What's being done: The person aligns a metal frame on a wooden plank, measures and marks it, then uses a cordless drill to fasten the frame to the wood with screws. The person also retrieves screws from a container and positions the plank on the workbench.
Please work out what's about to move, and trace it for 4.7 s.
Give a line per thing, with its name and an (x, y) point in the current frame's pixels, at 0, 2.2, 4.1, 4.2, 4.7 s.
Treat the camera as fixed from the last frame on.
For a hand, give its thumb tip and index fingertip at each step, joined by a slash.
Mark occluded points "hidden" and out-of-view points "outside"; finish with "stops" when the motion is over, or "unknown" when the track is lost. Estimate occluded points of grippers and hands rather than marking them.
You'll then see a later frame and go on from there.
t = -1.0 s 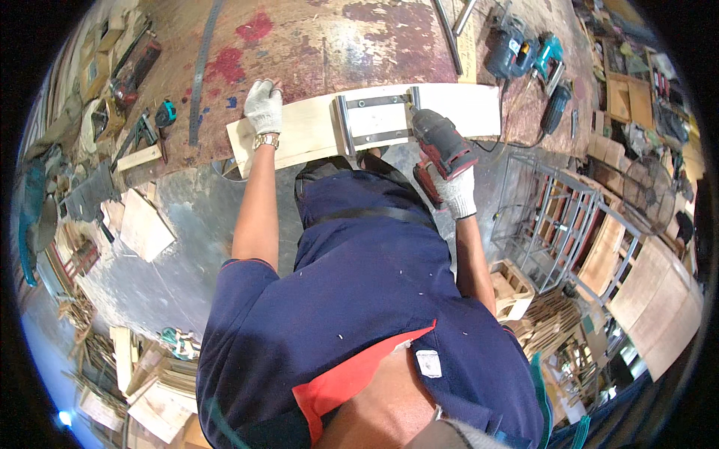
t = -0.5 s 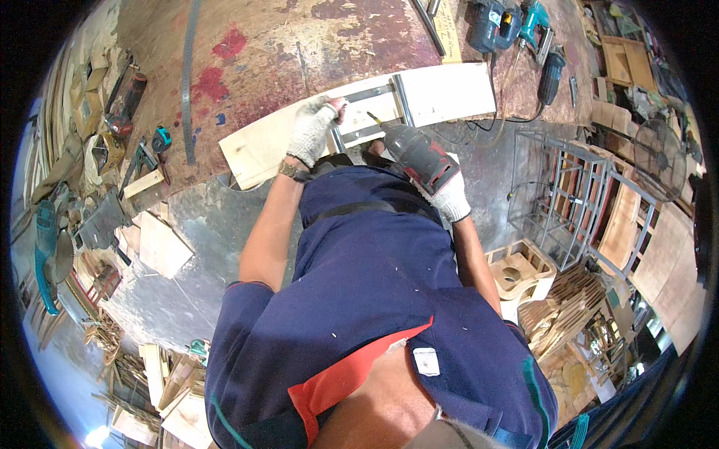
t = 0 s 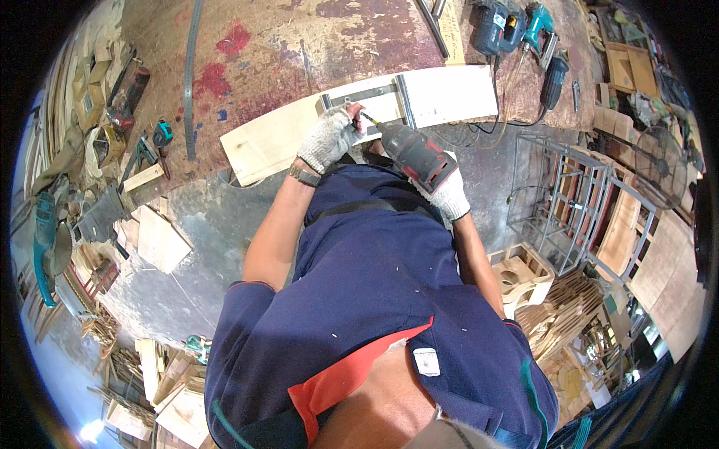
red and black cordless drill: (417, 156) (392, 153) (415, 144) (415, 135) outside
long wooden plank with metal frame: (362, 110) (362, 110) (355, 123) (350, 119) (334, 104)
left hand: (353, 104)/(362, 113) (263, 144)/(244, 150) (217, 159)/(223, 179) (214, 158)/(221, 178) (209, 157)/(201, 175)
right hand: (402, 182)/(417, 143) (396, 170)/(407, 161) (418, 164)/(428, 139) (417, 158)/(428, 128) outside

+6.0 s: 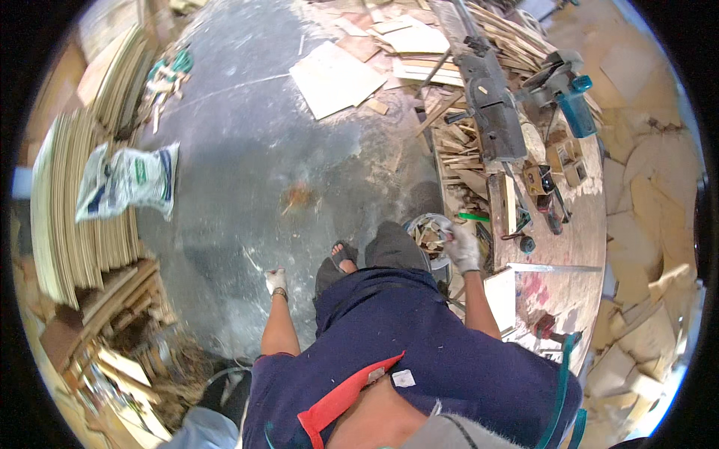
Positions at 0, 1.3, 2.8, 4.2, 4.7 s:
short wooden board: hidden (395, 30) (395, 30) (391, 25) outside
left hand: (283, 265)/(276, 270) (275, 62)/(267, 73) (350, 10)/(344, 10) (337, 7)/(330, 4) (344, 9)/(338, 5)
right hand: (455, 239)/(454, 233) (399, 78)/(401, 83) (387, 32)/(385, 39) (370, 36)/(365, 42) (375, 10)/(369, 12)

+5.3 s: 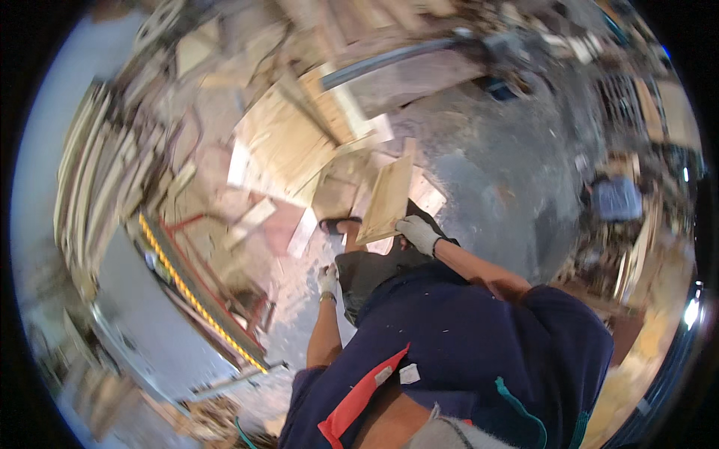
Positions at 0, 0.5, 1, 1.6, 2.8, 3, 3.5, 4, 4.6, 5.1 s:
short wooden board: (388, 199) (488, 190) (581, 187) (620, 129) (599, 55) (601, 49) (611, 49) (607, 55) (592, 60) (591, 60)
left hand: (333, 263)/(330, 264) (474, 220)/(468, 182) (549, 165)/(547, 169) (595, 122)/(587, 128) (594, 61)/(586, 57) (597, 60)/(589, 56) (604, 55)/(607, 46) (605, 56)/(599, 53) (573, 44)/(568, 37) (573, 45)/(565, 37)
right hand: (393, 224)/(396, 235) (493, 191)/(483, 201) (567, 202)/(558, 205) (616, 161)/(606, 158) (606, 73)/(602, 74) (608, 69)/(605, 69) (618, 64)/(613, 65) (606, 65)/(603, 68) (591, 68)/(591, 76) (590, 69)/(589, 77)

